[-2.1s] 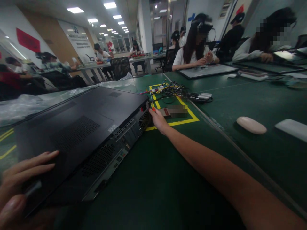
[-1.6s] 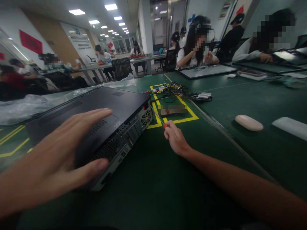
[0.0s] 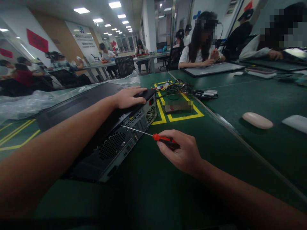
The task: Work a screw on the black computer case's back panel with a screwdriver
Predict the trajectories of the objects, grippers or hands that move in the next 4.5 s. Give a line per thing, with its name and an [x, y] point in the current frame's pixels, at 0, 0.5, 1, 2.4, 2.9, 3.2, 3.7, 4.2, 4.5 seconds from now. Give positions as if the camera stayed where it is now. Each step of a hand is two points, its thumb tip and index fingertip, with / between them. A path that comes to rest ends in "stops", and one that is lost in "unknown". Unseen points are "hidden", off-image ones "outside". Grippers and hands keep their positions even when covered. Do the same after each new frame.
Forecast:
orange and black screwdriver: [154, 137] [154, 130] [152, 134] [151, 136] [153, 133] [153, 133] [152, 135] [153, 131] [146, 125]
left hand: [147, 102]/[148, 89] [147, 102]/[148, 90] [150, 105]/[154, 91] [149, 103]/[153, 92] [152, 102]/[157, 91] [153, 101]/[157, 91] [153, 101]/[156, 90] [149, 102]/[156, 90] [145, 98]/[150, 89]
right hand: [159, 142]/[156, 138] [156, 135]/[154, 133] [155, 138]/[153, 135] [152, 141]/[150, 136] [153, 137]/[152, 131] [155, 137]/[153, 134] [155, 138]/[152, 134] [154, 135]/[152, 134] [148, 128]/[148, 127]

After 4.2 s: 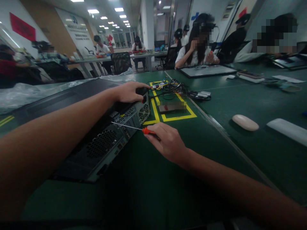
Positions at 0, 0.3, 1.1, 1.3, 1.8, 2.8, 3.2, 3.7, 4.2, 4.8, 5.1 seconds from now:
black computer case: [85, 121] [84, 118] [86, 115] [86, 118] stops
orange and black screwdriver: [144, 130] [138, 124] [139, 125] [139, 126] [139, 125] stops
left hand: [142, 100]/[150, 88] [138, 96]/[144, 87] [138, 94]/[144, 86] [138, 94]/[144, 86] [138, 94]/[143, 86] [138, 93]/[142, 86] [137, 90]/[140, 87] [130, 91]/[132, 90] stops
right hand: [145, 134]/[144, 133] [139, 127]/[140, 126] [138, 129]/[138, 125] [141, 129]/[139, 126] [141, 127]/[138, 122] [142, 125]/[139, 121] [138, 125]/[137, 120] [142, 124]/[138, 121] [141, 124]/[138, 121] [139, 124]/[141, 123] [137, 126]/[138, 121]

